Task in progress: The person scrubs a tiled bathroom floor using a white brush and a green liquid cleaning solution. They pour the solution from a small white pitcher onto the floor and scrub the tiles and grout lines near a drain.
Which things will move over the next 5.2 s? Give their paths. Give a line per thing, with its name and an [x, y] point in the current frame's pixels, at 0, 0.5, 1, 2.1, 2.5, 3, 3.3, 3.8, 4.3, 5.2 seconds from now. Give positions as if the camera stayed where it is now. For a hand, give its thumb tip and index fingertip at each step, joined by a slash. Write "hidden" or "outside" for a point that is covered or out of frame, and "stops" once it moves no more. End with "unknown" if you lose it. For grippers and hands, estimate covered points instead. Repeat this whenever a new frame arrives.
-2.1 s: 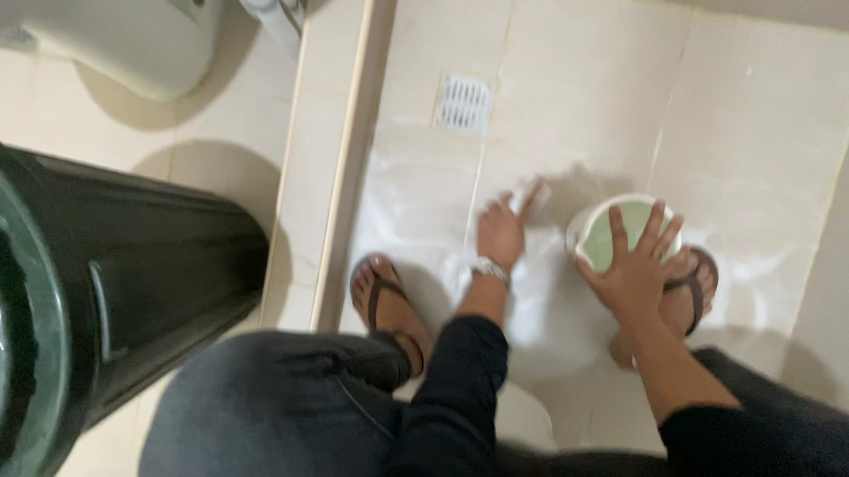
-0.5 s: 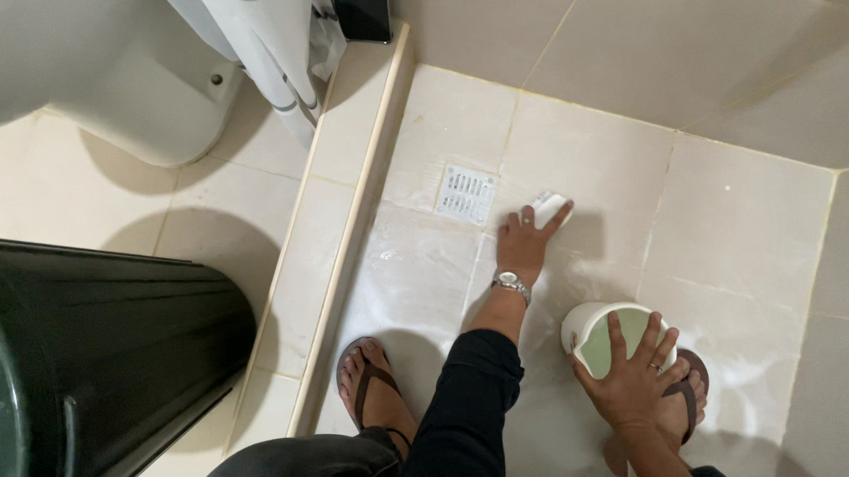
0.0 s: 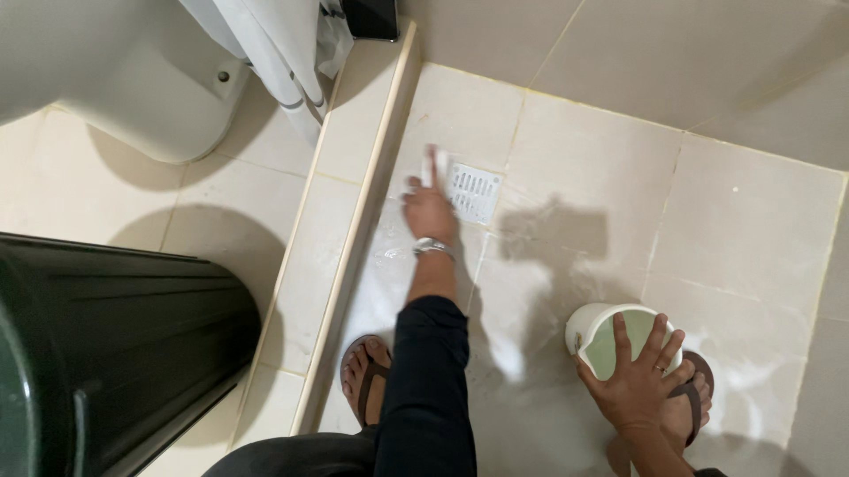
white scrub brush: [435, 170] [458, 170] [517, 211] [540, 221] [437, 192] [508, 310] [498, 319] [523, 335] [404, 268] [408, 184]
small white pitcher with long handle: [624, 343] [622, 342] [625, 344] [623, 345] [626, 345] [641, 345] [644, 346] [637, 346] [637, 343] [634, 338]
left hand: [436, 209]/[429, 148] [452, 197]/[456, 151] [501, 242]/[523, 194] [508, 247]/[551, 206] [426, 224]/[430, 172] [494, 335]/[505, 290] [489, 345]/[479, 319] [509, 357]/[515, 320] [414, 297]/[382, 253] [416, 211]/[392, 165]

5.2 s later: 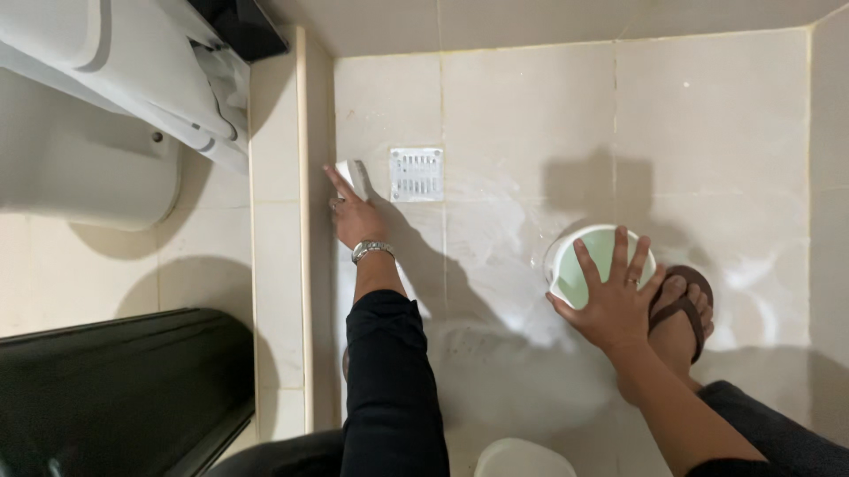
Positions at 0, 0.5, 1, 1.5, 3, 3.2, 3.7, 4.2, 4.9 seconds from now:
white scrub brush: [350, 182] [453, 151] [441, 159] [375, 161] [478, 209] [367, 230] [509, 279] [358, 257] [381, 154]
small white pitcher with long handle: [601, 268] [600, 268] [602, 268] [603, 267] [606, 268] [608, 260] [607, 257] [604, 252] [600, 250]
left hand: [369, 204]/[326, 169] [447, 179]/[446, 132] [439, 184]/[430, 143] [391, 188]/[354, 144] [469, 216]/[454, 210] [379, 253]/[346, 217] [507, 301]/[504, 264] [382, 270]/[328, 257] [399, 181]/[358, 143]
right hand: [554, 299]/[577, 241] [555, 299]/[580, 241] [554, 299]/[579, 242] [554, 299]/[580, 242] [556, 299]/[581, 240] [555, 292]/[582, 232] [554, 283]/[588, 225] stops

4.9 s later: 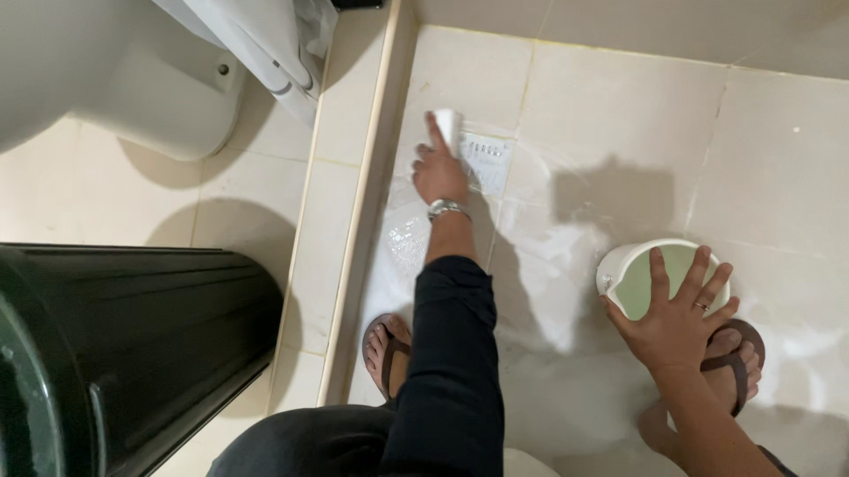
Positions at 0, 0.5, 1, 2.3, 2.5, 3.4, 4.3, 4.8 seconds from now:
white scrub brush: [446, 133] [404, 218] [573, 321] [423, 247] [516, 255] [511, 242] [558, 242] [445, 176]
left hand: [456, 165]/[425, 116] [401, 243]/[387, 208] [551, 332]/[571, 306] [437, 273]/[403, 236] [506, 279]/[505, 241] [501, 268]/[499, 230] [538, 255]/[571, 227] [456, 202]/[443, 151]

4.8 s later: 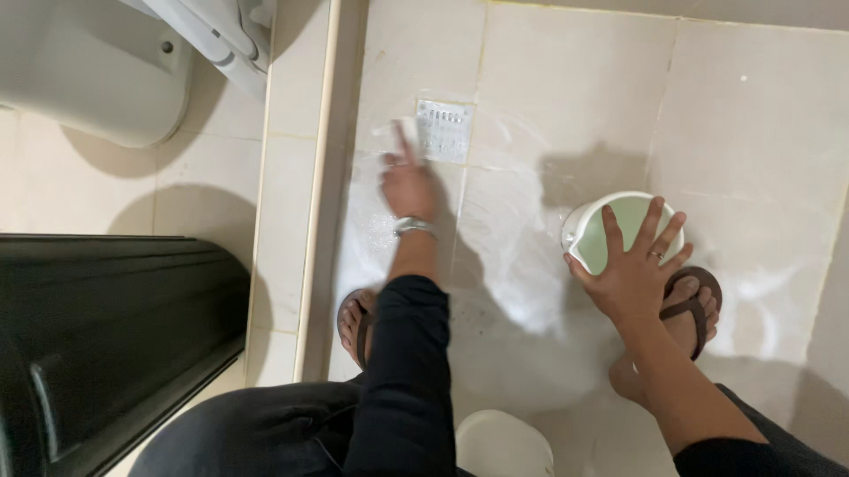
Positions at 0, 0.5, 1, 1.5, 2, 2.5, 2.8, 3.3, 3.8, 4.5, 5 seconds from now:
white scrub brush: [406, 140] [471, 101] [448, 205] [442, 234] [479, 194] [505, 208] [522, 191] [583, 204] [698, 211] [628, 221] [530, 226]
small white pitcher with long handle: [624, 236] [623, 236] [630, 229] [592, 261] [515, 323] [511, 337] [510, 338] [473, 295] [437, 253] [456, 251] [458, 252]
left hand: [420, 167]/[401, 115] [457, 132]/[473, 82] [442, 231]/[438, 186] [432, 258]/[433, 215] [493, 223]/[468, 175] [493, 263]/[471, 235] [477, 309]/[469, 283] [433, 261]/[440, 251] [391, 266]/[386, 257] [499, 262]/[465, 210] [498, 264]/[471, 213]
right hand: [572, 258]/[608, 206] [569, 258]/[607, 210] [571, 252]/[613, 200] [546, 300]/[563, 241] [485, 362]/[480, 309] [490, 234]/[513, 178] [513, 224]/[505, 183] [567, 237]/[568, 203] [663, 237]/[683, 208] [614, 247]/[619, 218] [530, 254]/[520, 236]

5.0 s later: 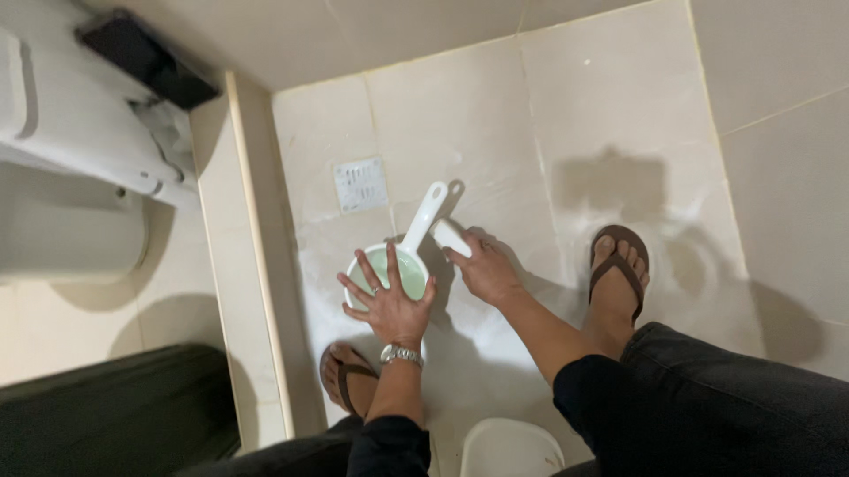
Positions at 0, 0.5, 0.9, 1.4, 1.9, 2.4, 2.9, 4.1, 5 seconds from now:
white scrub brush: [452, 240] [600, 175] [446, 246] [502, 193] [603, 175] [453, 283] [672, 173] [430, 147] [464, 255]
right hand: [460, 263]/[448, 251] [574, 204]/[585, 177] [434, 252]/[449, 247] [500, 229]/[501, 218] [583, 207]/[593, 179] [445, 301]/[460, 286] [628, 196]/[657, 171] [427, 156]/[425, 130] [459, 269]/[479, 263]

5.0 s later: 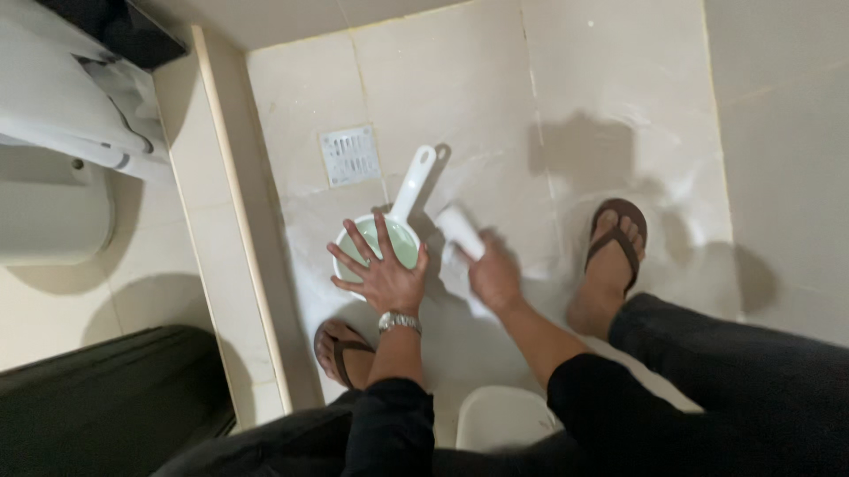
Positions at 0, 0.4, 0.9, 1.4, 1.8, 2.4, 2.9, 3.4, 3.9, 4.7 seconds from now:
white scrub brush: [460, 232] [531, 216] [489, 238] [451, 270] [562, 201] [456, 256] [518, 207] [580, 171] [441, 244] [465, 216]
right hand: [456, 247]/[475, 239] [528, 251]/[523, 219] [499, 271]/[483, 246] [467, 298]/[446, 282] [546, 235]/[552, 204] [467, 289]/[451, 268] [512, 242]/[510, 208] [568, 203]/[571, 175] [446, 280]/[434, 257] [468, 249]/[455, 221]

